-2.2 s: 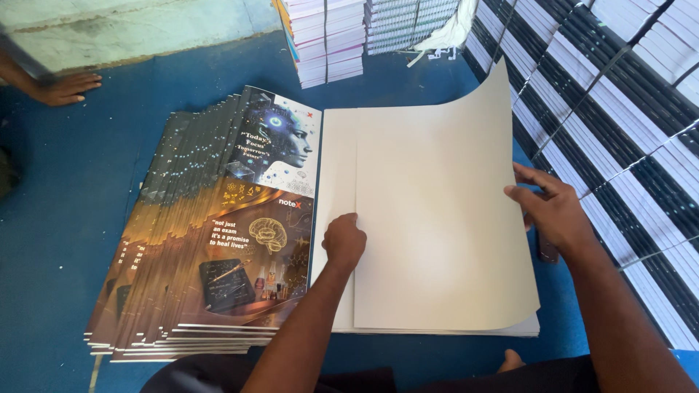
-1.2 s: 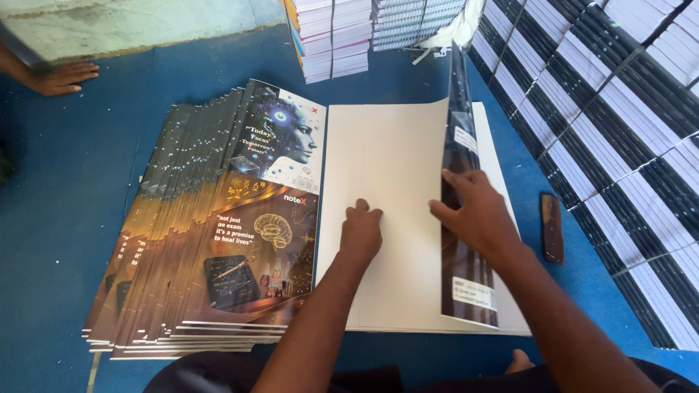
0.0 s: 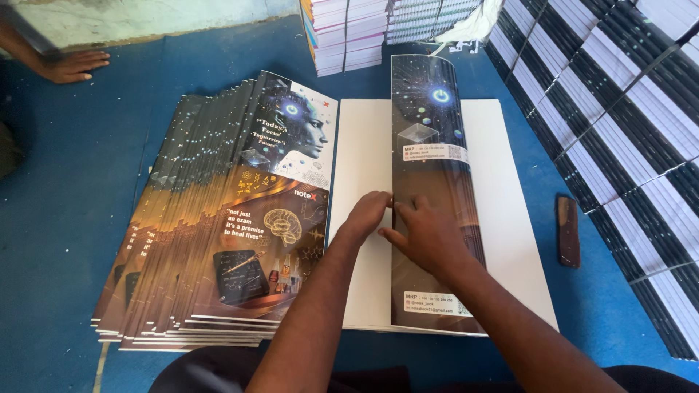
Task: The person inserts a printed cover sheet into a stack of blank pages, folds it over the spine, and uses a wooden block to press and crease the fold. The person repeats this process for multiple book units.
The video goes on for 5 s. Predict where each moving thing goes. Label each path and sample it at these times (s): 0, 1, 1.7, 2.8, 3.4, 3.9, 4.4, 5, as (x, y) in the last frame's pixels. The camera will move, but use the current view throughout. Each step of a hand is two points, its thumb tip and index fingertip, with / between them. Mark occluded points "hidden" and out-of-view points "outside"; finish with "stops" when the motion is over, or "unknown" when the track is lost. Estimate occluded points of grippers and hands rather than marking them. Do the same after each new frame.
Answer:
printed cover sheet with blank pages: (434, 196) (427, 201) stops
left hand: (386, 193)/(391, 204) (387, 196)/(381, 204) (383, 208)/(365, 197) (366, 203)/(364, 194) (371, 204)/(370, 190) (391, 208)/(387, 204) (412, 221)/(396, 200) (421, 224)/(418, 191)
right hand: (382, 234)/(400, 208) (431, 190)/(454, 157) (422, 195)/(444, 161) (416, 198)/(438, 163) (416, 199)/(438, 164) (415, 200)/(436, 168) (416, 201)/(436, 169) (418, 204)/(437, 175)

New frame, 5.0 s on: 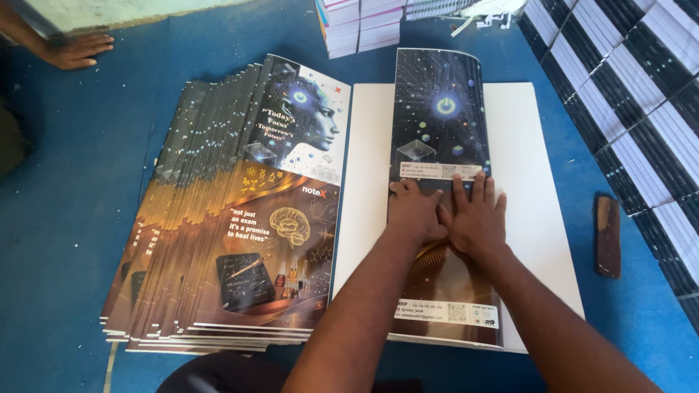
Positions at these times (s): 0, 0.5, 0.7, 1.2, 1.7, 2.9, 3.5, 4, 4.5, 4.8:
brown wooden block: (607, 236) (607, 236) (607, 236) (606, 223) (606, 210) (490, 210) (491, 178) (489, 155) (490, 135) (490, 122)
left hand: (440, 227)/(438, 190) (441, 241)/(439, 189) (438, 241)/(439, 189) (440, 244)/(439, 190) (439, 246)/(439, 191) (438, 250)/(436, 185) (438, 249)/(435, 187) (438, 247)/(435, 186) stops
right hand: (438, 205)/(460, 173) (440, 208)/(465, 177) (466, 195)/(479, 177) (580, 221)/(605, 199) (593, 222)/(620, 209) (494, 218)/(483, 196) (494, 184)/(486, 162) (490, 162)/(486, 140) (490, 141)/(488, 121) (489, 132)/(489, 112)

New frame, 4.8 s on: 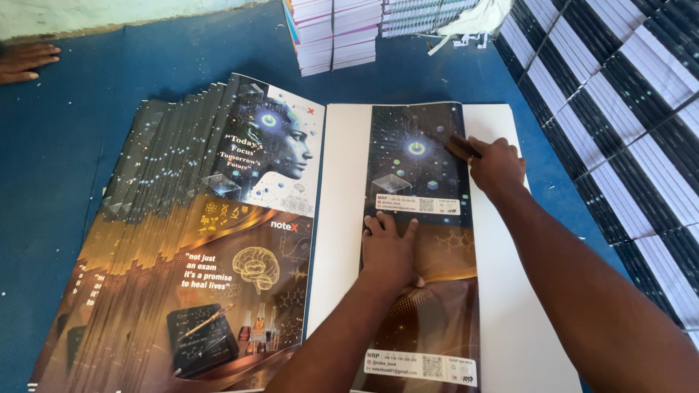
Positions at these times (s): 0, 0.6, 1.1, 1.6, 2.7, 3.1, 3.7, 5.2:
printed cover sheet with blank pages: (421, 238) (420, 233) (420, 227) (418, 229) (423, 236) (422, 233) (424, 227) (423, 224)
brown wooden block: (472, 154) (470, 131) (469, 116) (466, 124) (468, 202) (466, 196) (470, 216) (484, 309)
left hand: (419, 287)/(413, 218) (421, 286)/(413, 217) (419, 283)/(411, 215) (418, 283)/(409, 216) (420, 285)/(416, 215) (424, 277)/(414, 209) (424, 272)/(416, 206) (423, 267)/(414, 206)
right hand: (470, 161)/(469, 139) (469, 138)/(473, 118) (468, 122)/(472, 103) (467, 130)/(466, 113) (470, 203)/(461, 181) (468, 200)/(460, 178) (474, 213)/(463, 196) (480, 304)/(470, 287)

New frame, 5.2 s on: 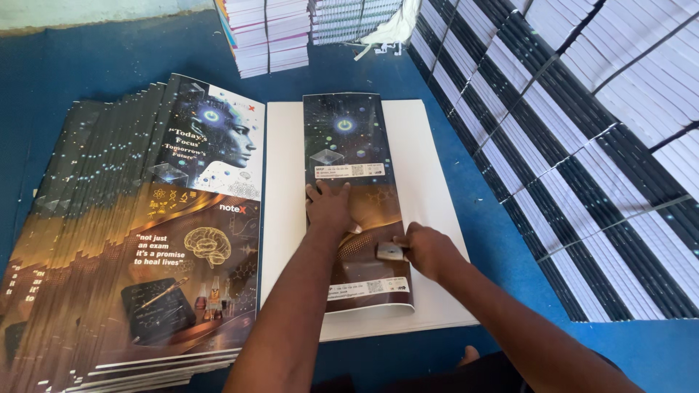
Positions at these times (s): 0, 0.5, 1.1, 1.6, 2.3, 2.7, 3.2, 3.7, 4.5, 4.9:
printed cover sheet with blank pages: (355, 196) (356, 197) (357, 197) (359, 201) (363, 203) (360, 206) (354, 198) (322, 185) (218, 190) (207, 195)
brown wooden block: (404, 253) (409, 277) (419, 315) (474, 241) (511, 245) stops
left hand: (357, 233)/(347, 182) (359, 233)/(348, 181) (360, 233)/(349, 181) (361, 237)/(349, 185) (359, 226)/(355, 218) (364, 215)/(358, 212) (400, 195)/(358, 179) (344, 165)/(336, 173) (174, 174)/(168, 166) (165, 199)/(144, 189)
right hand: (404, 254)/(395, 242) (410, 282)/(399, 268) (425, 311)/(410, 306) (473, 234)/(469, 223) (428, 218)/(433, 217) (400, 236)/(404, 228) (397, 227)/(386, 202) (392, 238)/(383, 210) (393, 230)/(402, 211) (420, 224)/(436, 209)

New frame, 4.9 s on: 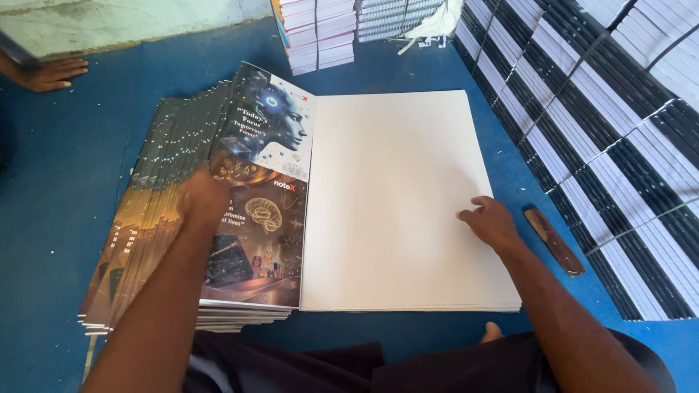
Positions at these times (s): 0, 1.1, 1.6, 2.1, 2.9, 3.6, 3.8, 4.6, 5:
printed cover sheet with blank pages: (401, 199) (401, 199) (402, 200) (402, 203) (413, 200) (412, 199) stops
left hand: (226, 184)/(209, 176) (309, 204)/(306, 189) (311, 206)/(303, 193) (310, 206)/(302, 191) (325, 205)/(317, 188) (330, 204)/(318, 192) (331, 202)/(318, 191) (327, 201)/(312, 193) (318, 200)/(306, 193)
right hand: (458, 215)/(475, 202) (478, 203)/(495, 221) (481, 205)/(493, 221) (471, 208)/(493, 227) (488, 211)/(513, 202) (485, 212)/(512, 203) (484, 210)/(512, 203) (501, 196)/(509, 193) (505, 195)/(510, 191)

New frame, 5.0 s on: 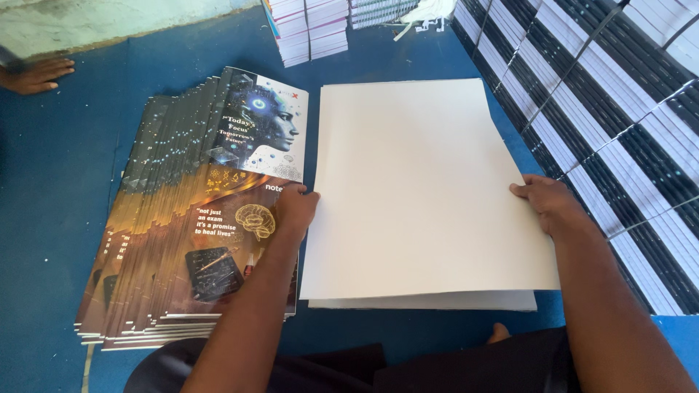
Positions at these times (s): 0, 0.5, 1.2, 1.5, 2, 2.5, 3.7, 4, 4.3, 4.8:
printed cover sheet with blank pages: (417, 188) (424, 189) (435, 187) (427, 186) (426, 180) (416, 175) (400, 177) (398, 181) (393, 184) (393, 187)
left hand: (316, 195)/(304, 189) (330, 199)/(320, 192) (343, 202)/(342, 190) (345, 203)/(344, 189) (344, 205)/(346, 205) (349, 203)/(354, 191) (363, 186)/(358, 193) (360, 192)/(346, 196) (355, 196)/(336, 190) (348, 196)/(335, 189)
right hand: (512, 187)/(517, 182) (521, 179)/(517, 174) (512, 151)/(515, 149) (499, 143)/(489, 143) (431, 181)/(425, 156) (391, 196)/(390, 171) (402, 166)/(419, 135) (398, 172)/(416, 142) (391, 179)/(407, 147) (388, 180)/(405, 147)

